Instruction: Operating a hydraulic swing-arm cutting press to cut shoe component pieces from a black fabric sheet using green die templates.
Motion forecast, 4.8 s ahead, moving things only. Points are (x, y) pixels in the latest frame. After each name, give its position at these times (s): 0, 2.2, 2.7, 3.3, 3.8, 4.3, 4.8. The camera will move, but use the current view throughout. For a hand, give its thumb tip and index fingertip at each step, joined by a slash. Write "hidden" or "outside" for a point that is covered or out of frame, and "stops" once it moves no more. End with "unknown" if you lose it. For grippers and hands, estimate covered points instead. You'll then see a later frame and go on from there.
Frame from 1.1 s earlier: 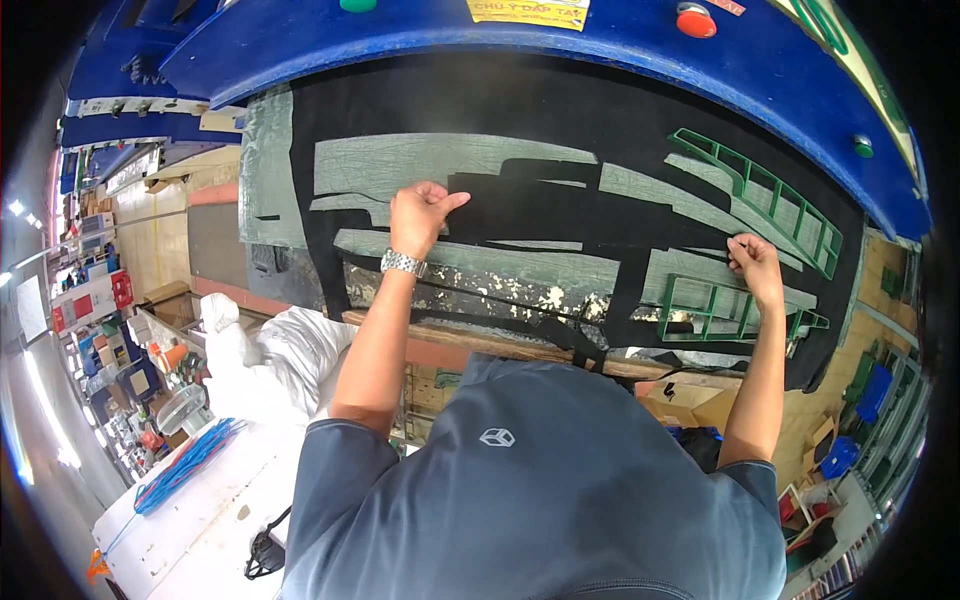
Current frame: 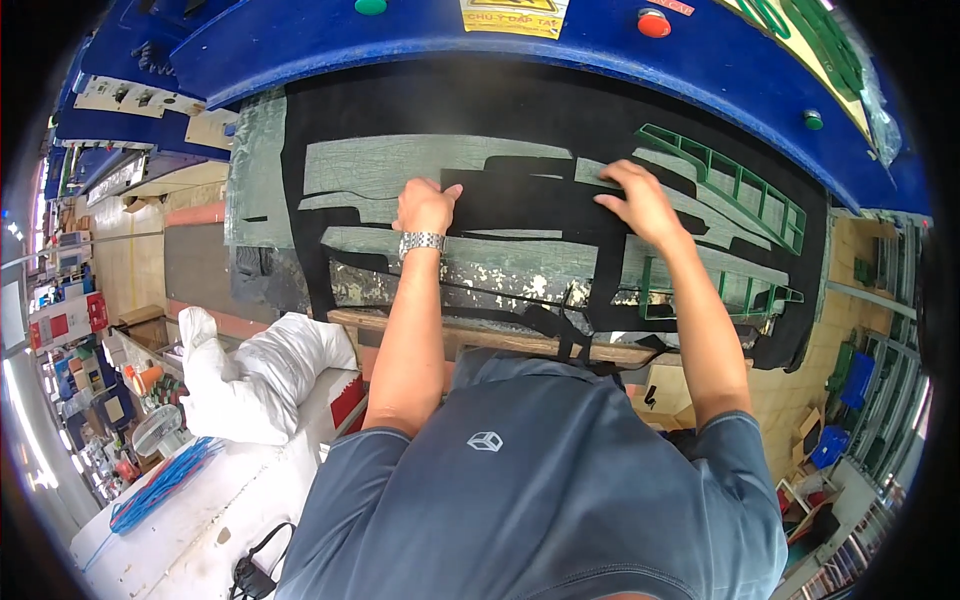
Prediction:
long black cut fabric piece: (558, 208) (604, 585) (598, 546) (533, 518) (534, 508) stops
left hand: (458, 191)/(434, 191) outside (653, 552)/(659, 549) (559, 483)/(558, 475) (555, 466)/(553, 457) (578, 488)/(577, 481) (525, 489)/(529, 485)
right hand: (606, 199)/(609, 178) (561, 531)/(556, 531) (515, 538)/(517, 533) (517, 547)/(512, 546) (518, 543)/(514, 547) (523, 508)/(510, 512) (601, 426)/(596, 422)

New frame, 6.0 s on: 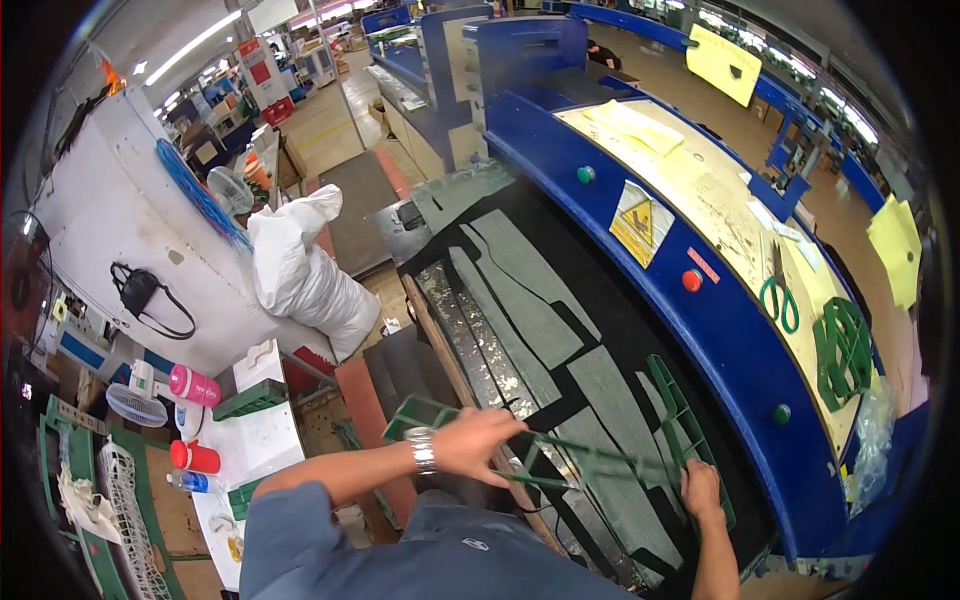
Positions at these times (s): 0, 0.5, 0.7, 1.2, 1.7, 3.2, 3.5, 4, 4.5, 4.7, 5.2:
green cutting die: (518, 447) (372, 355) (329, 368) (255, 409) (226, 438) (262, 480) stops
green cutting die: (687, 435) (463, 331) (364, 345) (264, 394) (234, 422) (261, 473) stops
pair of green cutting dies: (250, 400) (250, 400) (250, 400) (250, 400) (250, 400) (250, 400) (250, 400) (257, 401) (262, 403) (263, 405) (289, 412)
left hand: (506, 486)/(523, 430) (397, 379)/(401, 358) (358, 383)/(360, 368) (273, 408)/(285, 401) (238, 429)/(254, 426) (350, 541)/(366, 537) (350, 541)/(365, 539) (357, 535)/(371, 532) (355, 541)/(371, 542) (353, 544)/(368, 545) (323, 547)/(332, 548)
right hand: (680, 472)/(689, 472) (477, 369)/(491, 377) (373, 363)/(384, 371) (275, 403)/(281, 408) (237, 425)/(238, 426) (267, 480)/(272, 482) (265, 478)/(271, 479) (246, 395)/(251, 390) (252, 404)/(259, 406) (252, 408)/(259, 410) (277, 416)/(282, 417)

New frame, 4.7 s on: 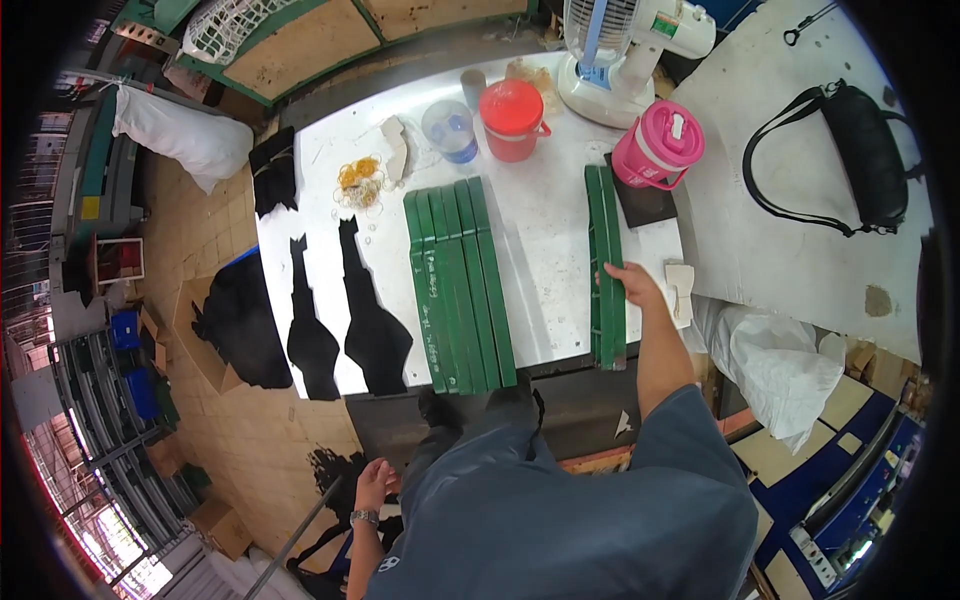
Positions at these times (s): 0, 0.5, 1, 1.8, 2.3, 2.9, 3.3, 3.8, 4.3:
pair of green cutting dies: (606, 265) (575, 374) (488, 569) (443, 593) (449, 591) (442, 583) (442, 581) (442, 586) (436, 586)
left hand: (385, 461)/(387, 459) (377, 415)/(379, 407) (394, 369)/(403, 358) (516, 593)/(526, 587) (538, 588)/(544, 585) (529, 590)/(534, 588) (537, 597)/(544, 587) outside/(607, 596) (640, 594)/(639, 581)
right hand: (604, 264)/(598, 268) (568, 396)/(564, 396) (450, 598)/(456, 592) outside outside outside outside outside outside

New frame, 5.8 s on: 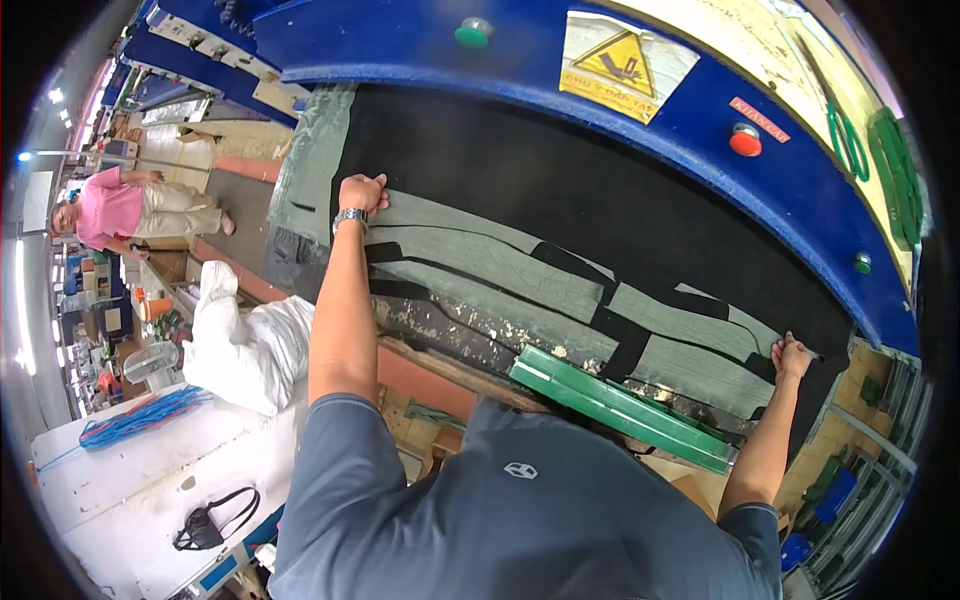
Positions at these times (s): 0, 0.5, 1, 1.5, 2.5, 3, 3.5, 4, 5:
large black fabric sheet: (585, 195) (575, 225) (566, 229) (570, 222) (606, 244) (652, 263) (600, 204) stops
left hand: (384, 173)/(378, 190) (371, 217)/(361, 235) (370, 229)/(362, 249) (333, 267)/(325, 284) (388, 242)/(379, 231) (547, 279)/(553, 238) (583, 274)/(584, 232) (556, 256)/(548, 217) (389, 203)/(372, 179)
right hand: (788, 329)/(786, 339) (778, 360)/(776, 370) (776, 367)/(773, 377) (792, 409)/(798, 420) (775, 457)/(780, 463) (769, 474)/(773, 477) (753, 287)/(774, 262) (751, 276)/(773, 250) (440, 214)/(455, 160)

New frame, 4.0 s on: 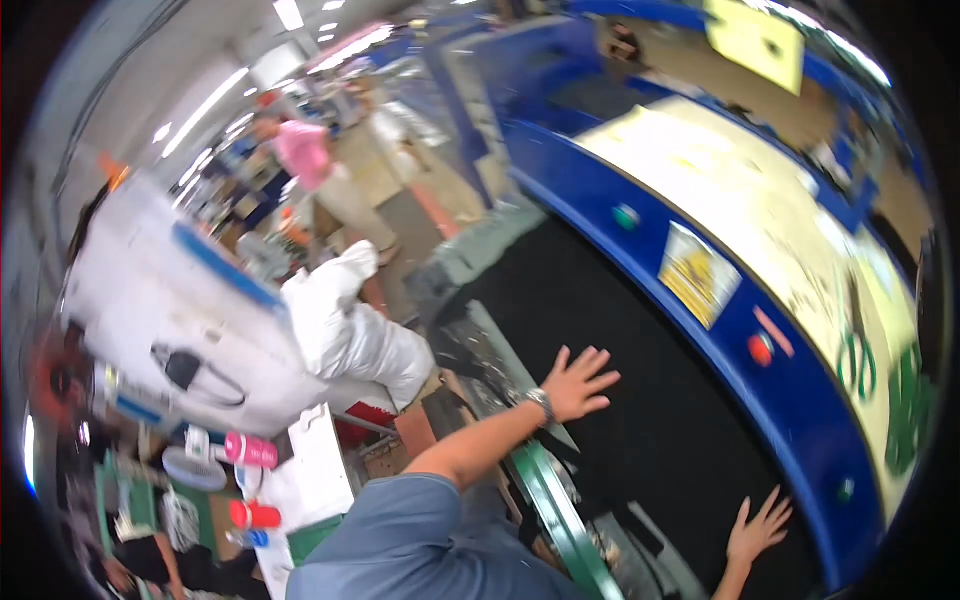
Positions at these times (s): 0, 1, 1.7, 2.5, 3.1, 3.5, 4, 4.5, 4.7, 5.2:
left hand: (603, 403)/(614, 374) (521, 302)/(521, 280) (521, 303)/(519, 279) (511, 305)/(513, 284) (511, 303)/(513, 282) (508, 305)/(511, 285) (510, 299)/(511, 279) (499, 294)/(504, 274) (493, 329)/(500, 320) (470, 408)/(476, 402)
right hand: (747, 502)/(778, 487) (548, 331)/(580, 302) (547, 334)/(577, 304) (623, 147)/(627, 147) (690, 141)/(687, 139) (688, 132)/(685, 130) (774, 379)/(806, 370) outside outside outside

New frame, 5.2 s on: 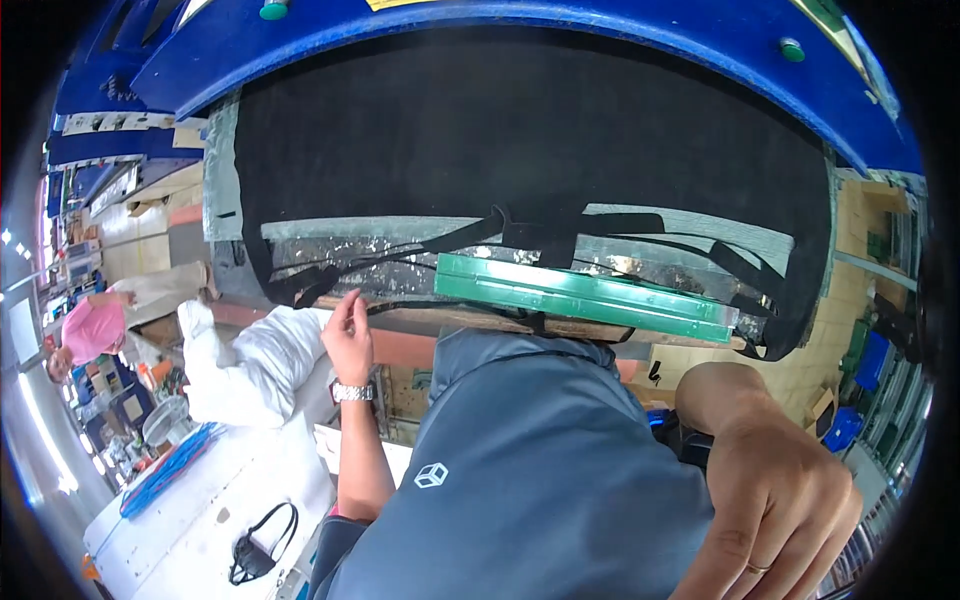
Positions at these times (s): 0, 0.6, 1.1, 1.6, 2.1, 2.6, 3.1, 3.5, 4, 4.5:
pair of green cutting dies: (582, 297) (582, 297) (582, 297) (582, 297) (582, 297) (569, 289) (579, 296) (511, 283) (412, 273) (415, 264)
left hand: (360, 302)/(358, 290) (509, 229)/(508, 219) (526, 250)/(524, 244) (519, 245)/(509, 239) (490, 234)/(505, 222) (408, 287)/(411, 292) (454, 298)/(464, 309) (359, 297)/(369, 297) (277, 274)/(283, 278) (273, 269)/(283, 278)
right hand: outside/(754, 570) (609, 240)/(606, 218) (588, 247)/(583, 235) (586, 257)/(583, 256) (576, 247)/(587, 250) (619, 316)/(626, 292) (626, 334)/(625, 320) (534, 330)/(529, 314) (366, 303)/(380, 290) (377, 295)/(392, 282)

